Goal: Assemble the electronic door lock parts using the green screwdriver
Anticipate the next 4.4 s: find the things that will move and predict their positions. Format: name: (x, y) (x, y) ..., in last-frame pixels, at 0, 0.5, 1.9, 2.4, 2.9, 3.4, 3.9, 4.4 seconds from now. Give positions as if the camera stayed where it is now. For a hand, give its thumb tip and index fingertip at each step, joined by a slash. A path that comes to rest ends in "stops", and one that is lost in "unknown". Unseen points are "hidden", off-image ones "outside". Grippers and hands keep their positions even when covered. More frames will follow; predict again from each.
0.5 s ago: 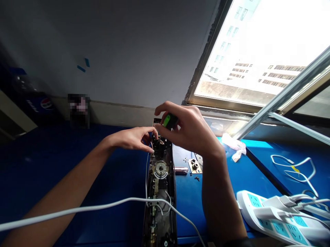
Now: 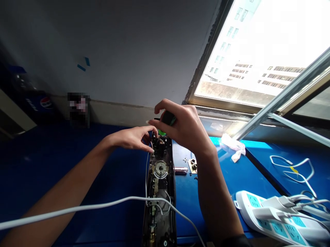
green and black screwdriver: (166, 123) (165, 122) (166, 120) (166, 122) (166, 121) (178, 112) (213, 120) (221, 129)
left hand: (155, 152)/(157, 139) (156, 152)/(157, 140) (155, 153)/(157, 142) (155, 153)/(157, 141) (155, 152)/(157, 141) (158, 150)/(158, 139) (172, 151)/(173, 152) (181, 152)/(184, 156)
right hand: (160, 123)/(154, 116) (162, 126)/(155, 112) (161, 122)/(159, 115) (164, 126)/(158, 115) (165, 125)/(157, 114) (177, 116)/(173, 105) (209, 121)/(206, 109) (215, 132)/(214, 123)

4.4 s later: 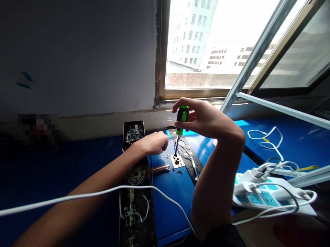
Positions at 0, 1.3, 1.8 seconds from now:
left hand: (159, 151)/(163, 154) (162, 153)/(168, 154) (165, 157)/(169, 155)

